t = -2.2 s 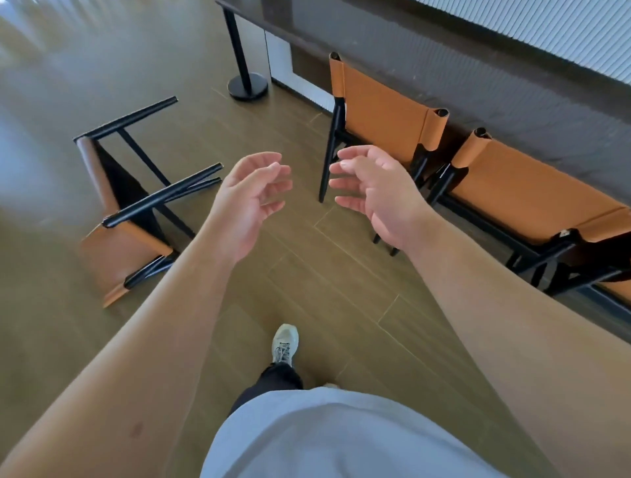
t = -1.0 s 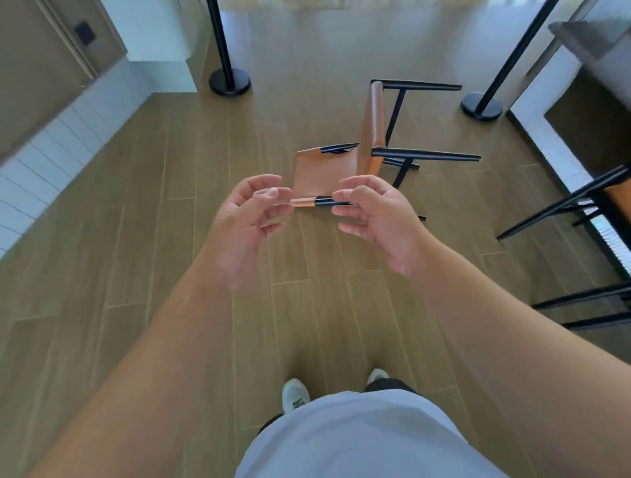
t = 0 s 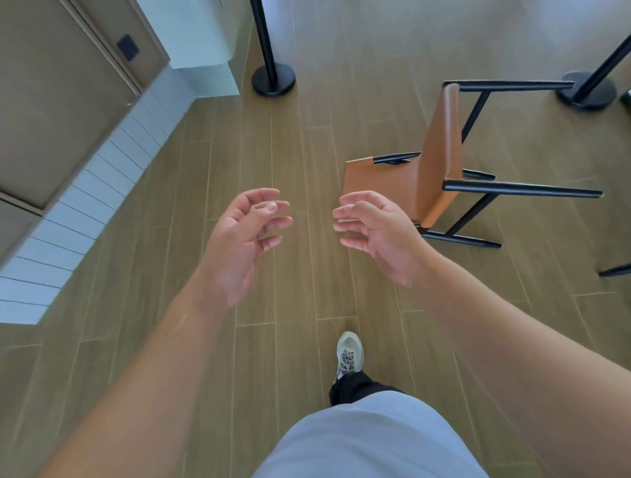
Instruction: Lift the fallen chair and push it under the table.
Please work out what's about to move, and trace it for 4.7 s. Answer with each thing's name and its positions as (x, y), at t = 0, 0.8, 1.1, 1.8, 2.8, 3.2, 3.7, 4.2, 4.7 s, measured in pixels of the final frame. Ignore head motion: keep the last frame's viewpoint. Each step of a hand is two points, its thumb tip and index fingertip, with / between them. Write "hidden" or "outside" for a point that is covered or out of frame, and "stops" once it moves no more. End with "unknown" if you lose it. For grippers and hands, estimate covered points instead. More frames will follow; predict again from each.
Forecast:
left hand: (269, 208)/(279, 196) (250, 116)/(260, 107) (189, 74)/(199, 70) (159, 16)/(169, 12) outside outside outside (386, 63)/(392, 70) (372, 149)/(374, 151)
right hand: (343, 211)/(337, 202) (314, 137)/(312, 132) (255, 104)/(257, 103) (204, 33)/(213, 34) outside/(365, 3) (382, 4)/(385, 9) (387, 3)/(394, 11) (382, 82)/(387, 86) (367, 165)/(369, 166)

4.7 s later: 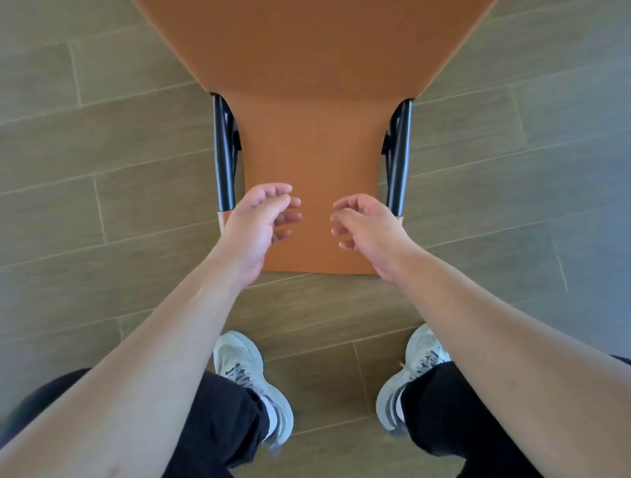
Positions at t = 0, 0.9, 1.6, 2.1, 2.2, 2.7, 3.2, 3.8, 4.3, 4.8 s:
orange leather chair with black frame: (312, 113) (312, 165) (313, 163) (320, 148) (324, 143) outside outside hidden hidden hidden
left hand: (283, 198)/(291, 190) (283, 273)/(297, 241) (279, 267)/(304, 239) (278, 268)/(313, 241) (282, 267)/(318, 239) (269, 195)/(361, 160) outside unknown
right hand: (333, 213)/(331, 206) (353, 276)/(335, 244) (348, 271)/(329, 242) (359, 274)/(336, 243) (364, 274)/(342, 240) (439, 221)/(391, 151) outside unknown

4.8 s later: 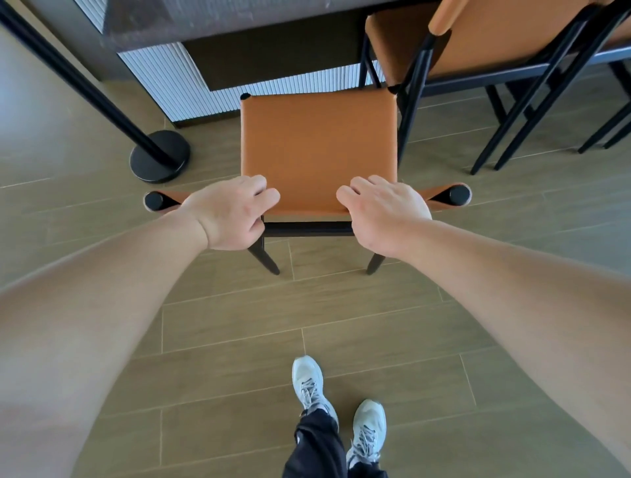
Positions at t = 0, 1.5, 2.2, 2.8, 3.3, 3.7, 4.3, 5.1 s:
orange leather chair with black frame: (317, 177) (304, 127) (327, 39) outside outside outside outside outside
left hand: (255, 215)/(256, 209) (237, 140)/(243, 125) (259, 59)/(259, 37) outside outside outside outside (299, 4)/outside
right hand: (366, 208)/(353, 206) (391, 139)/(378, 127) (398, 44)/(398, 18) outside outside outside outside outside

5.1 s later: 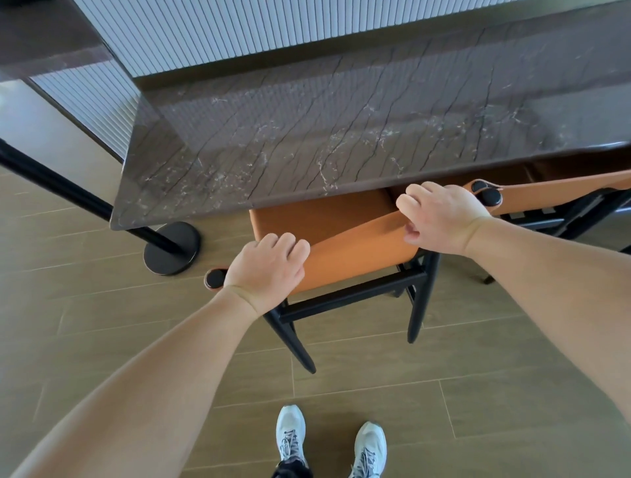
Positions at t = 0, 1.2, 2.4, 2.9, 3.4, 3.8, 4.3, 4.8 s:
orange leather chair with black frame: (340, 254) (303, 245) (330, 244) (302, 237) (295, 229) (305, 229) (308, 227) (310, 227)
left hand: (287, 262)/(289, 256) (241, 229)/(235, 222) (267, 252)/(270, 247) (226, 241)/(235, 232) (222, 235)/(233, 221) (236, 243)/(253, 230) (237, 236)/(251, 224) (241, 235)/(255, 227)
right hand: (412, 226)/(413, 214) (356, 225)/(357, 214) (390, 232)/(391, 219) (356, 238)/(351, 228) (343, 221)/(342, 213) (358, 217)/(358, 209) (359, 214)/(358, 206) (362, 212)/(361, 204)

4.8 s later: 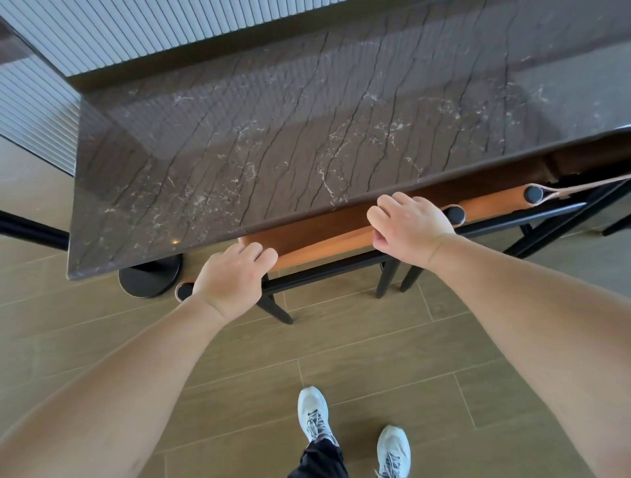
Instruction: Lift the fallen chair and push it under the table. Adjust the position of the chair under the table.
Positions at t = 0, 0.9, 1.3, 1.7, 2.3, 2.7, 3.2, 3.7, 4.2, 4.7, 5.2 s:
orange leather chair with black frame: (552, 199) (552, 199) (552, 199) (552, 199) (552, 199) (572, 191) (567, 194) (578, 189) (586, 183) (604, 175) (604, 184)
left hand: (240, 276)/(257, 267) (341, 244)/(328, 206) (385, 231)/(370, 204) (477, 218)/(460, 206) (506, 194)/(504, 182) (473, 214)/(473, 197) (457, 218)/(463, 196) (454, 220)/(457, 208) (453, 217)/(455, 208) (470, 214)/(463, 196) (549, 149)/(538, 134)
right hand: (386, 233)/(385, 223) (352, 237)/(366, 202) (443, 235)/(453, 205) (579, 211)/(561, 187) (591, 195)/(583, 164) (549, 202)/(528, 185) (540, 200)/(507, 184) (528, 197)/(505, 189) (528, 192)/(508, 188) (527, 199)/(508, 183) (552, 167)/(556, 157)

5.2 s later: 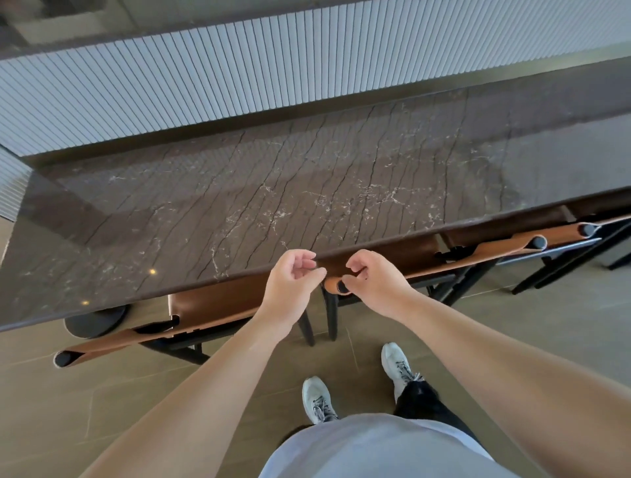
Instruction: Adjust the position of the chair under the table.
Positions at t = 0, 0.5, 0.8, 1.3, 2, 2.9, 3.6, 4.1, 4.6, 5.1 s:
orange leather chair with black frame: (429, 271) (429, 271) (429, 271) (429, 271) (429, 271) (447, 262) (451, 260) (458, 257) (469, 259) (469, 259)
orange leather chair with black frame: (592, 235) (592, 235) (592, 235) (592, 235) (592, 235) outside outside outside outside outside
left hand: (322, 267)/(316, 256) (401, 253)/(403, 250) (519, 265)/(510, 262) (606, 257)/(599, 254) (591, 220)/(581, 216) (543, 244)/(528, 232) (540, 239)/(528, 236) (545, 240)/(532, 229) (587, 195)/(579, 196) outside
right hand: (342, 274)/(346, 267) (464, 256)/(456, 254) (567, 262)/(552, 260) outside (611, 221)/(599, 217) (590, 231)/(575, 222) (581, 233)/(572, 226) (583, 232)/(574, 224) (593, 211)/(589, 207) outside

